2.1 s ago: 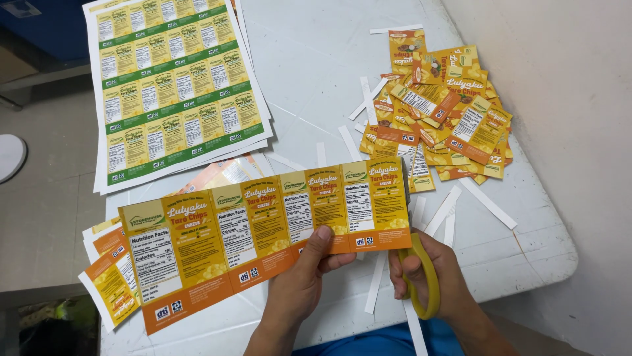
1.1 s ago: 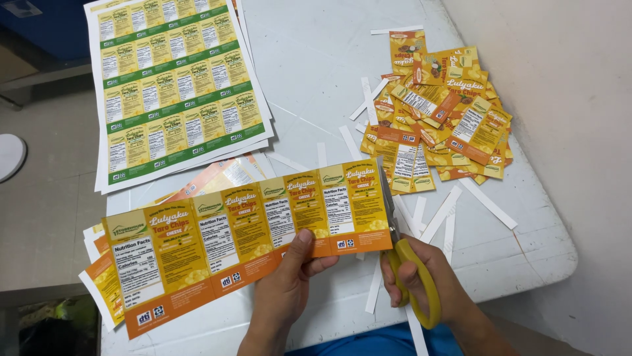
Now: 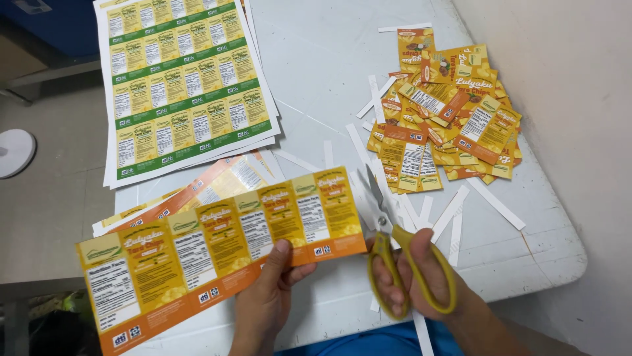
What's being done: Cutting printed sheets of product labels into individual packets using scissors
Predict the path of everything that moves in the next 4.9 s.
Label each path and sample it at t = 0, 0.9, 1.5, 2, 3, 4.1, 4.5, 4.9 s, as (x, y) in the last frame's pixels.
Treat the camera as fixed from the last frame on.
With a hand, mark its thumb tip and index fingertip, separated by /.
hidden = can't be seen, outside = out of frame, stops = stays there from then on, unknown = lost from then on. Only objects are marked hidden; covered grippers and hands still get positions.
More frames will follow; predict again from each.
yellow-handled scissors: (391, 242) (391, 275) (463, 186) (411, 246) (411, 233) stops
yellow-orange label strip: (225, 255) (205, 208) (333, 190) (314, 138) (328, 160) stops
left hand: (283, 245)/(263, 220) (260, 192)/(251, 177) (346, 199)/(342, 191) (345, 150)/(348, 145) (362, 169)/(359, 158) stops
right hand: (429, 232)/(371, 257) (442, 278)/(352, 286) (423, 198)/(432, 179) (425, 266)/(381, 237) (422, 253)/(383, 228) (412, 249)/(384, 229) (410, 248)/(384, 230) (414, 251)/(385, 232)

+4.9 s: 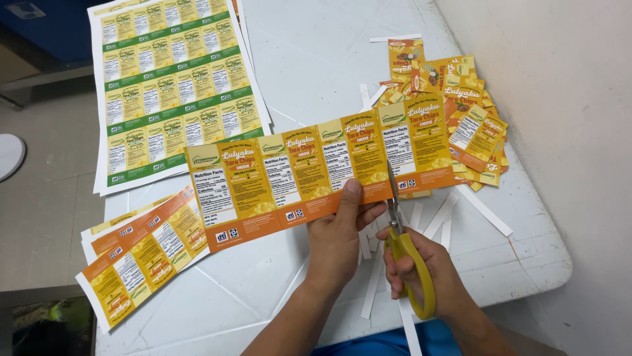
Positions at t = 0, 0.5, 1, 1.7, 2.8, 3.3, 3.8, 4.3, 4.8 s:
yellow-handled scissors: (401, 240) (403, 241) (402, 241) (404, 240) (405, 237) (413, 238) (413, 240) (414, 238) (416, 233)
yellow-orange label strip: (324, 169) (328, 174) (328, 175) (332, 180) (334, 185) (341, 198) stops
left hand: (353, 182)/(348, 169) (357, 186)/(353, 174) (358, 187)/(354, 175) (360, 193)/(364, 185) (364, 197)/(367, 189) (371, 208)/(367, 192) (371, 208)/(366, 192) (373, 209)/(366, 192) (376, 213)/(369, 195)
right hand: (404, 261)/(376, 240) (405, 261)/(377, 239) (403, 261)/(378, 240) (408, 260)/(379, 238) (404, 255)/(381, 240) (415, 251)/(394, 251) (412, 253)/(396, 257) (413, 254)/(394, 251) (418, 247)/(398, 250)

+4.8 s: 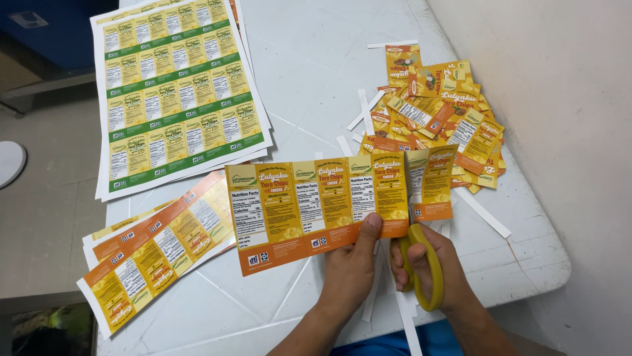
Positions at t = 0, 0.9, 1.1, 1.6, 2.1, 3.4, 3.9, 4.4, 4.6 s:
yellow-handled scissors: (415, 235) (421, 202) (430, 197) (405, 244) (392, 246) stops
yellow-orange label strip: (341, 206) (321, 182) (332, 192) (308, 148) (334, 160) (340, 165) stops
single taro chips label: (432, 184) (441, 112) stops
left hand: (375, 216)/(367, 198) (379, 183)/(366, 183) (384, 213)/(371, 189) (317, 164)/(317, 155) (343, 174)/(331, 163) (349, 180)/(334, 170) stops
right hand: (416, 249)/(397, 252) (406, 198)/(404, 217) (397, 214)/(402, 197) (425, 269)/(374, 246) (402, 267)/(367, 240) (398, 263)/(366, 241) stops

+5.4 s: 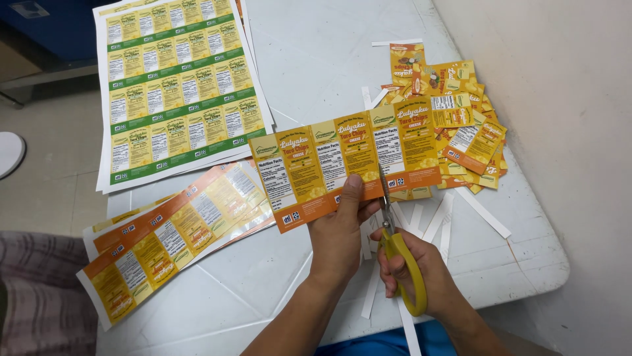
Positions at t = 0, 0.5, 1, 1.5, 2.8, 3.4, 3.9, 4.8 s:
yellow-handled scissors: (393, 240) (394, 240) (399, 240) (398, 240) (405, 237) stops
yellow-orange label strip: (346, 161) (346, 162) (356, 179) (356, 180) (364, 189) (364, 189) (365, 192) (362, 197)
left hand: (355, 178)/(344, 167) (355, 178)/(344, 167) (366, 192)/(356, 181) (366, 193)/(354, 181) (373, 202)/(366, 191) (374, 204)/(365, 192) (375, 206)/(365, 192) (377, 211)/(363, 196)
right hand: (395, 259)/(370, 241) (387, 259)/(372, 243) (405, 261)/(375, 242) (403, 261)/(375, 243) (411, 255)/(380, 242) (405, 258)/(381, 245) (411, 257)/(387, 250) (409, 260)/(391, 259)

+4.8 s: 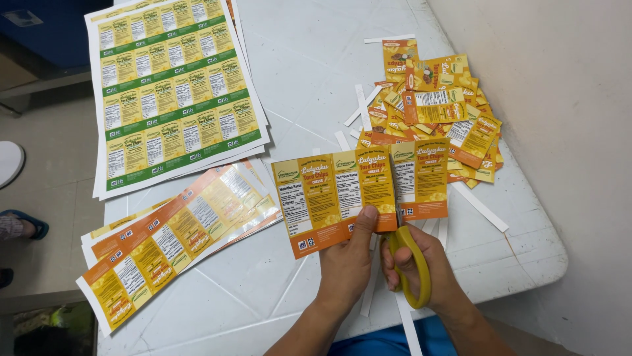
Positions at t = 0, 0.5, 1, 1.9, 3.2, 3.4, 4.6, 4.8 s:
yellow-handled scissors: (403, 232) (407, 230) (418, 215) (442, 189) (389, 241) stops
yellow-orange label strip: (355, 195) (342, 202) (356, 179) (372, 183) (365, 152) stops
single taro chips label: hidden (421, 179) (432, 166) (467, 150) stops
left hand: (370, 209)/(358, 194) (375, 209)/(363, 194) (389, 191)/(377, 176) (389, 199)/(375, 178) (349, 177)/(352, 170) stops
right hand: (403, 256)/(387, 256) (408, 247)/(390, 251) (418, 222)/(403, 237) (407, 208)/(414, 191) (395, 259)/(365, 240) stops

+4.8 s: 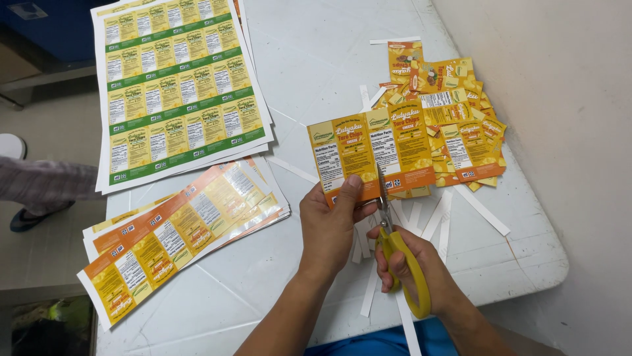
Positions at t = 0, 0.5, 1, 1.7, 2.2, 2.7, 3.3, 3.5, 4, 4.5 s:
yellow-handled scissors: (392, 240) (391, 239) (391, 239) (395, 240) (394, 239) (402, 237) (402, 235) (402, 235) (406, 233) (406, 232)
yellow-orange label strip: (371, 152) (370, 152) (371, 152) (382, 168) (382, 169) (379, 177) (365, 180) (364, 180) (369, 190) (370, 191)
left hand: (356, 176)/(358, 171) (356, 176)/(359, 172) (357, 178)/(360, 173) (365, 189)/(368, 184) (365, 189)/(367, 182) (372, 197)/(375, 193) (375, 197)/(378, 191) (374, 199)/(376, 193) (379, 205)/(383, 197) (381, 206)/(384, 199)
right hand: (397, 257)/(367, 238) (393, 256)/(368, 241) (389, 254)/(370, 241) (400, 256)/(372, 241) (397, 257)/(372, 241) (406, 253)/(376, 240) (404, 253)/(378, 241) (402, 254)/(376, 241) (408, 249)/(385, 244) (407, 247)/(388, 248)

